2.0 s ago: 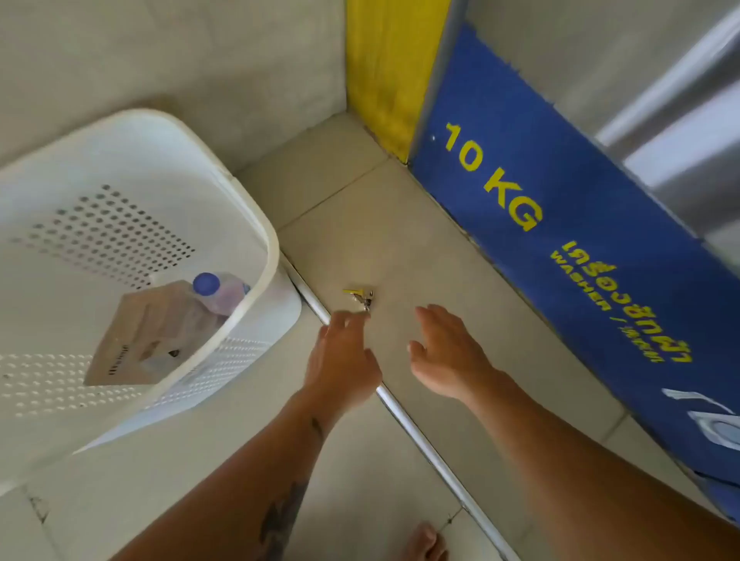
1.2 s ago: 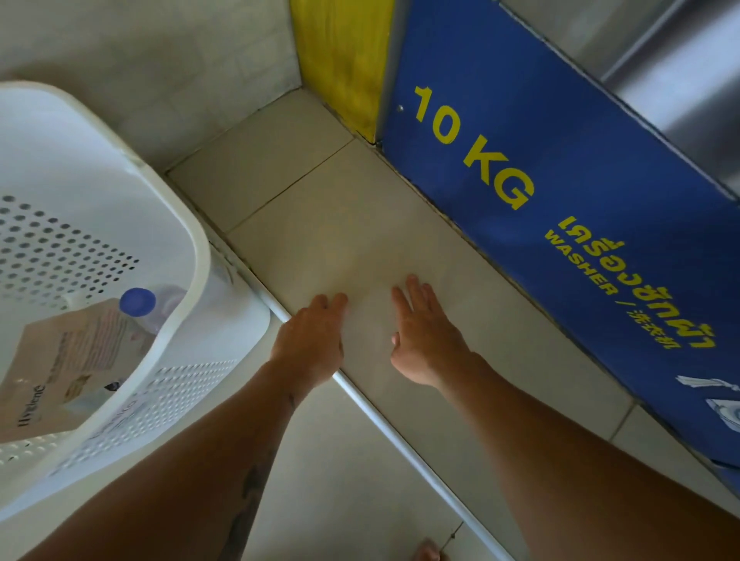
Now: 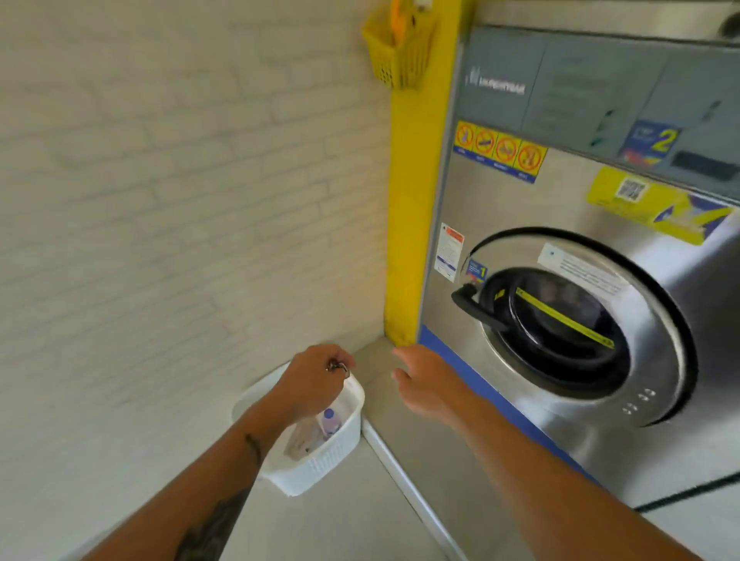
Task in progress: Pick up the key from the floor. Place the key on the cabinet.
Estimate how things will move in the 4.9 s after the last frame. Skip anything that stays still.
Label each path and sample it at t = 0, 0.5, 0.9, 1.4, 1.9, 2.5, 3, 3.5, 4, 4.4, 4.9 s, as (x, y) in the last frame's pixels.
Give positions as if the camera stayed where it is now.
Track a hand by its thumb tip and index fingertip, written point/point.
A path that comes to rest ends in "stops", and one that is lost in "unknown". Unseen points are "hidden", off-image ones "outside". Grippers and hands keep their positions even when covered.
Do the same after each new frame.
left hand: (338, 367)/(356, 369) (113, 544)/(150, 523) unknown
right hand: (397, 365)/(397, 346) (210, 486)/(201, 446) outside unknown

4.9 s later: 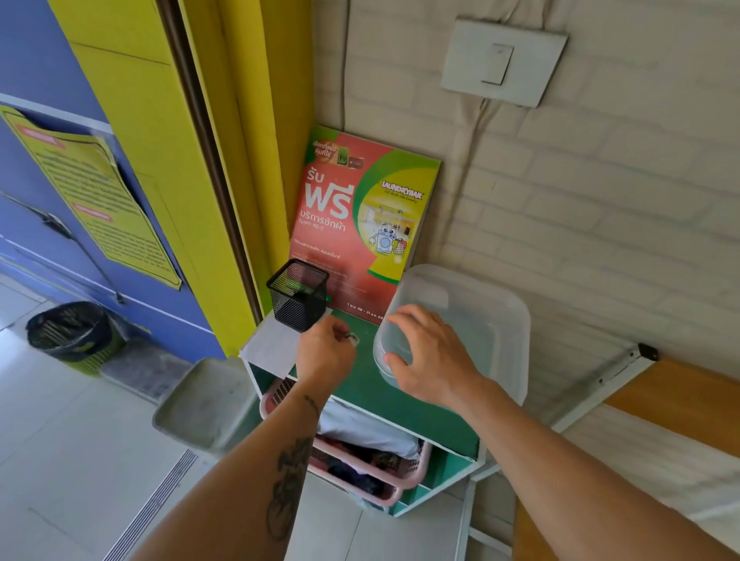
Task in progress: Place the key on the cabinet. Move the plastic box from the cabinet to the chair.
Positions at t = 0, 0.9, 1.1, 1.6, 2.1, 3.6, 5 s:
bunch of metal keys: (350, 338) hidden hidden hidden hidden (344, 354) (344, 354)
clear plastic box lid: (456, 332) (456, 332) (456, 332) (454, 333) (454, 331) (461, 329) (615, 394)
left hand: (346, 341)/(351, 333) (362, 354)/(373, 332) (368, 361)/(378, 335) (374, 361)/(379, 340) (375, 358)/(376, 345) (422, 317)/(410, 286) (570, 385)/(547, 331)
right hand: (388, 355)/(392, 321) (393, 373)/(409, 319) (391, 376)/(411, 322) (391, 376)/(409, 334) (397, 363)/(418, 342) (491, 339)/(506, 318) (672, 415)/(687, 385)

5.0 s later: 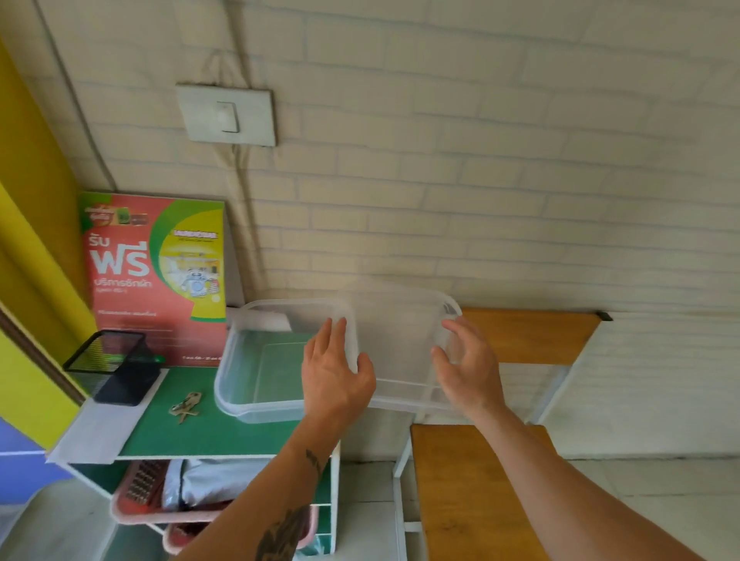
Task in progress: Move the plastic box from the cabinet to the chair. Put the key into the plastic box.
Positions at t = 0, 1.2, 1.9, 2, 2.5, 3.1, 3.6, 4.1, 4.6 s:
clear plastic box lid: (397, 349) (446, 369) (479, 473) (476, 477) (479, 483) stops
left hand: (367, 355)/(344, 318) (435, 378)/(410, 339) (471, 478)/(449, 442) (469, 484)/(447, 449) (463, 483)/(451, 459) (423, 439)/(438, 419) (205, 406)/(227, 381) (185, 404)/(200, 378) (188, 403)/(203, 394)
right hand: (439, 349)/(446, 324) (487, 374)/(492, 352) (508, 474)/(512, 457) (503, 480)/(507, 463) (499, 471)/(501, 453) (460, 408)/(450, 384) (353, 368)/(359, 341) (332, 358)/(337, 337) (327, 364)/(335, 336)

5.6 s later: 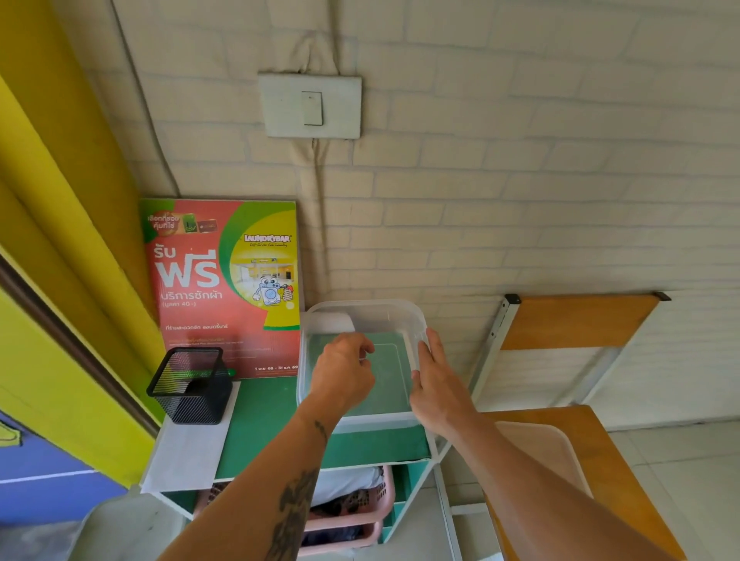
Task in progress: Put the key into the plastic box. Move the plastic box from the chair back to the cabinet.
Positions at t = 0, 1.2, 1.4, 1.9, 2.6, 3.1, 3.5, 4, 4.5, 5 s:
clear plastic box lid: (539, 463) (539, 463) (539, 463) (541, 469) (546, 460) (597, 387) (563, 337) (397, 332) (369, 354) (365, 352)
left hand: (360, 359)/(370, 348) (522, 399)/(542, 393) (543, 438)/(547, 421) (530, 477)/(511, 456) (527, 468)/(517, 445) (579, 385)/(569, 360) (542, 334)/(536, 304) (347, 334)/(340, 307) (324, 361)/(312, 335) (320, 364)/(310, 339)
right hand: (414, 376)/(420, 339) (585, 427)/(576, 403) (607, 461)/(595, 437) (587, 495)/(582, 476) (583, 483)/(589, 463) (657, 426)/(654, 398) (641, 356)/(641, 327) (446, 342)/(458, 307) (411, 361)/(419, 325) (403, 360)/(411, 322)

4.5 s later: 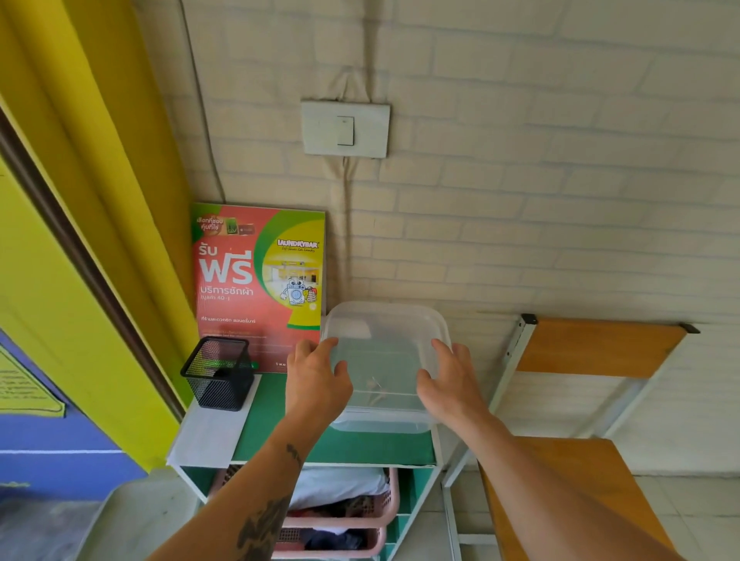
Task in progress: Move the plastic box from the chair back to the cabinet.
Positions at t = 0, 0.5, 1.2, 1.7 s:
left hand: (341, 358)/(332, 334) (337, 361)/(329, 338) (371, 342)/(364, 313) (369, 345)/(363, 316)
right hand: (423, 367)/(434, 334) (415, 365)/(426, 331) (403, 344)/(417, 312) (403, 345)/(417, 312)

